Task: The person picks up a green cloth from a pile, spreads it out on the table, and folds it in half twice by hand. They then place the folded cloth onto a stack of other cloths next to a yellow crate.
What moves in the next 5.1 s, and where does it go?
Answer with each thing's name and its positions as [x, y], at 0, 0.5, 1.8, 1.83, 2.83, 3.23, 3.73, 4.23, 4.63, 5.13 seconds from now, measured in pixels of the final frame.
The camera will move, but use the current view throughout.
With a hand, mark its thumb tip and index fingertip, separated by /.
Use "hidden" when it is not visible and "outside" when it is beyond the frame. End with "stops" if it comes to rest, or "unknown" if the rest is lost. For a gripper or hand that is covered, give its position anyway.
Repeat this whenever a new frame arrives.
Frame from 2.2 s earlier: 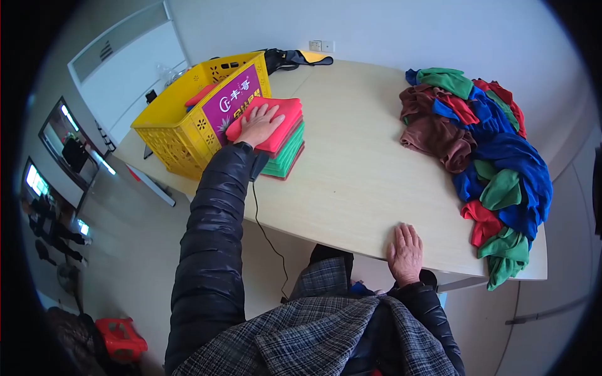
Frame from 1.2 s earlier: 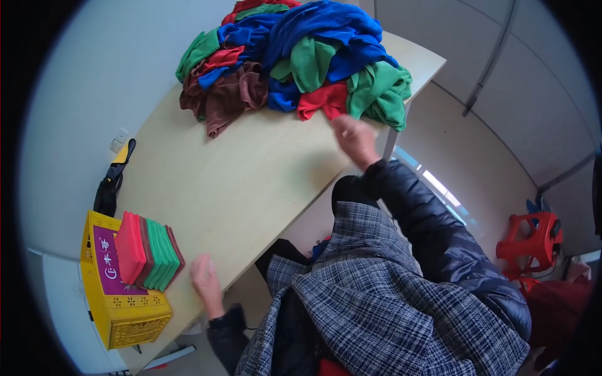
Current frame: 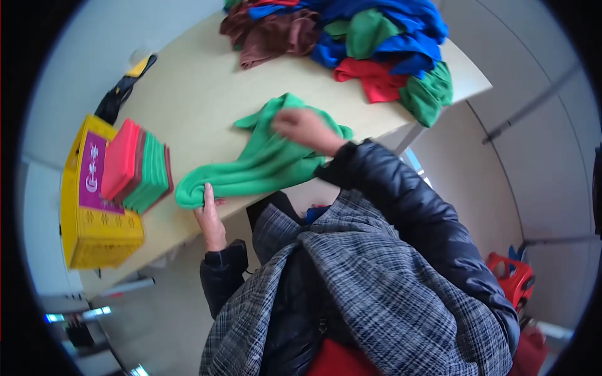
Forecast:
green cloth: [271, 158] [251, 178] [212, 171] [213, 173] [210, 162] [223, 148] [252, 148] [249, 163] [249, 157] [238, 153]
left hand: [210, 187]/[209, 181] [179, 215]/[183, 204] [116, 202]/[118, 199] [114, 203]/[116, 199] [73, 224]/[74, 215] [84, 194]/[89, 186] [140, 145]/[144, 148] [239, 141]/[241, 145] [248, 150]/[243, 149] [261, 157]/[257, 150]
right hand: [277, 126]/[276, 126] [265, 121]/[260, 121] [303, 126]/[302, 128] [303, 134]/[303, 136] [393, 80]/[391, 79] [381, 18]/[372, 24] [303, 48]/[303, 53] [249, 141]/[255, 142] [252, 145]/[258, 144] [265, 143]/[267, 152]

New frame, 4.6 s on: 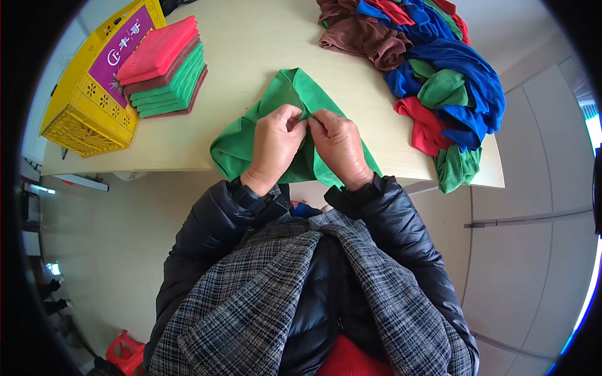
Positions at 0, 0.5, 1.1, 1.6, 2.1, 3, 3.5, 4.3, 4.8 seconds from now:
green cloth: [293, 127] [286, 116] [302, 133] [316, 113] [359, 56] [315, 96] [323, 115] stops
left hand: [304, 122]/[299, 118] [314, 136]/[315, 127] [287, 72]/[288, 71] [271, 25]/[273, 26] outside outside [248, 127]/[244, 129] [255, 123]/[247, 122] [266, 109]/[265, 102]
right hand: [313, 120]/[317, 123] [322, 125]/[317, 133] [320, 152]/[319, 157] [403, 138]/[398, 135] [481, 80]/[479, 76] [366, 150]/[358, 153] [381, 167]/[378, 163] [385, 164]/[381, 153] [385, 163]/[381, 157]

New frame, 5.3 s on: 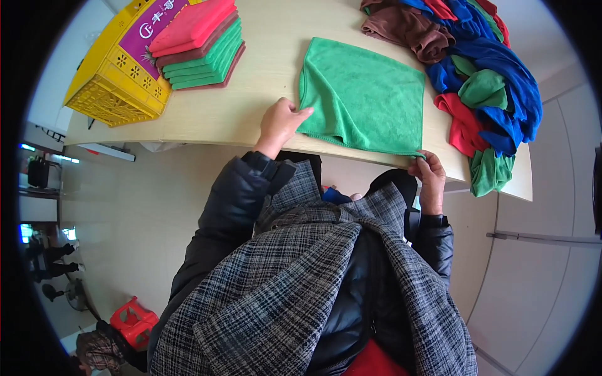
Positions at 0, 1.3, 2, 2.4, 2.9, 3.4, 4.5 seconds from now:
green cloth: [362, 97] [359, 102] [357, 100] [357, 97] [360, 86] [367, 68] [342, 105]
left hand: [306, 111]/[292, 110] [295, 129]/[284, 127] [284, 127]/[276, 122] [307, 145]/[307, 132] [281, 110]/[281, 103] outside [259, 140]/[264, 135]

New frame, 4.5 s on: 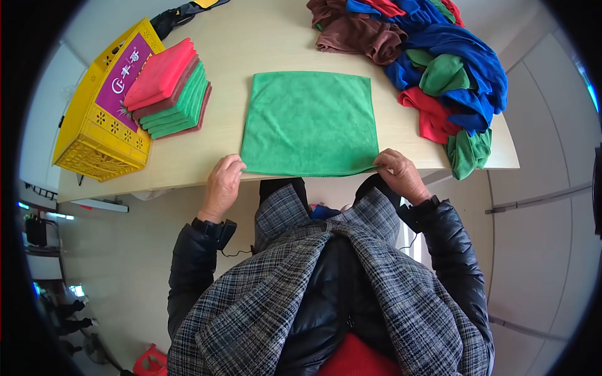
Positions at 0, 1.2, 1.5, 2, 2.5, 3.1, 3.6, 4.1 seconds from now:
left hand: [240, 173]/[243, 168] [296, 92]/[290, 75] [292, 91]/[287, 76] [295, 126]/[290, 105] [263, 140]/[254, 120] [276, 175]/[269, 144] [262, 179]/[262, 156] [265, 171]/[262, 165]
right hand: [382, 168]/[380, 162] [315, 94]/[320, 75] [327, 92]/[333, 76] [313, 129]/[322, 106] [362, 135]/[372, 115] [358, 157]/[359, 135] [382, 171]/[374, 145] [377, 166]/[366, 151]

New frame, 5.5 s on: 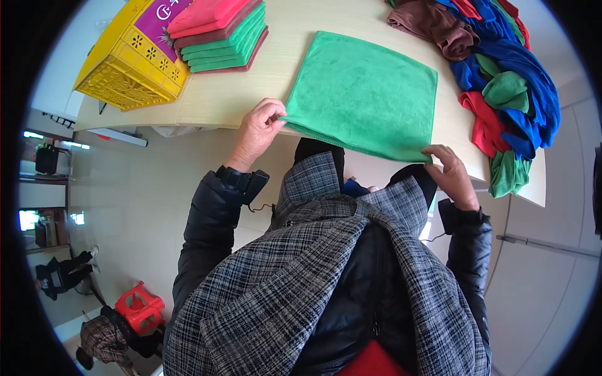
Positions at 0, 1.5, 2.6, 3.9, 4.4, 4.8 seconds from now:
green cloth: [364, 96] [373, 89] [381, 94] [425, 28] [445, 40] [421, 42]
left hand: [284, 122]/[282, 114] [300, 102]/[297, 92] [301, 46]/[310, 41] outside outside outside
right hand: [430, 159]/[427, 143] [312, 98]/[314, 94] unknown

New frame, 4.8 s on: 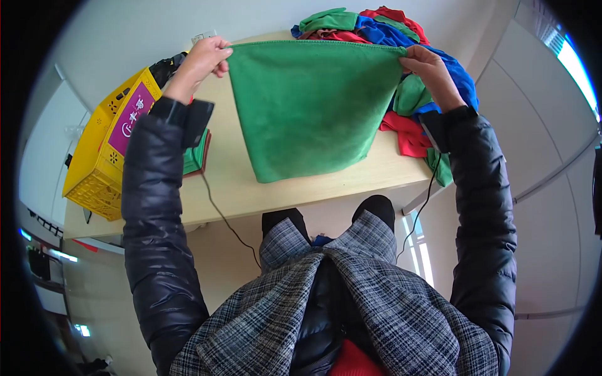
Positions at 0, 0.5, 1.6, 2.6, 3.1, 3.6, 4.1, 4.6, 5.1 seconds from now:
green cloth: [310, 105] [320, 107] [289, 155] [291, 167] stops
left hand: [231, 49]/[231, 52] [236, 86]/[240, 84] [255, 207]/[252, 203] [236, 217]/[236, 211] [278, 162]/[272, 141] [268, 147]/[261, 130] [259, 137]/[252, 125] [272, 185]/[267, 164] [253, 208]/[245, 184]
right hand: [403, 56]/[400, 56] [345, 142]/[342, 135] [331, 186]/[323, 177] [360, 199]/[356, 191] [299, 153]/[305, 133] [296, 141]/[301, 122] [321, 128]/[327, 112] [295, 176]/[296, 154] [336, 179]/[341, 155]

